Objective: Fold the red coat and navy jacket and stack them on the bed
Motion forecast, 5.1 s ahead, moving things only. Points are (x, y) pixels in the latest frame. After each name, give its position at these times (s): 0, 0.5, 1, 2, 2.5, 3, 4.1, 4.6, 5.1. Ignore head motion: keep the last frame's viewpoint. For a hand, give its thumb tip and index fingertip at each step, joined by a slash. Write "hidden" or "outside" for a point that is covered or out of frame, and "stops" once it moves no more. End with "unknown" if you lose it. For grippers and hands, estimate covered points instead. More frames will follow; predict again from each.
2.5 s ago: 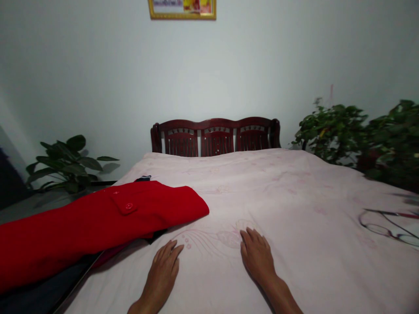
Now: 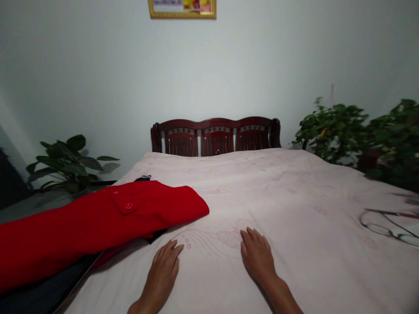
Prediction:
red coat: (96, 225) (96, 225) (96, 225) (96, 225) (87, 218) (78, 209) (212, 241) (213, 239) (220, 216)
left hand: (174, 258)/(183, 246) (173, 259)/(182, 247) (173, 259)/(182, 247) (119, 250)/(112, 247) unknown
right hand: (246, 243)/(242, 232) (246, 243)/(242, 232) (246, 243)/(242, 232) (243, 246)/(239, 233) (187, 237)/(183, 211) (184, 209)/(180, 203) (229, 199)/(232, 197) (219, 201)/(220, 198) unknown

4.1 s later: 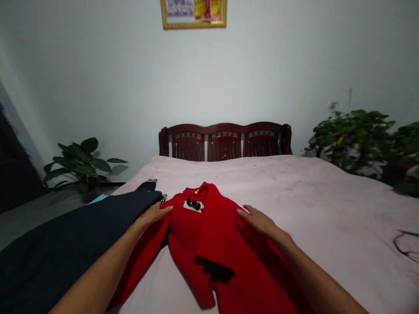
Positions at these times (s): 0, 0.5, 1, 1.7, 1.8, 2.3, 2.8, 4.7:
red coat: (219, 257) (219, 255) (228, 229) (237, 239) (239, 243) (240, 260) (237, 253) (241, 262)
right hand: (239, 211)/(241, 208) (227, 212)/(227, 209) unknown

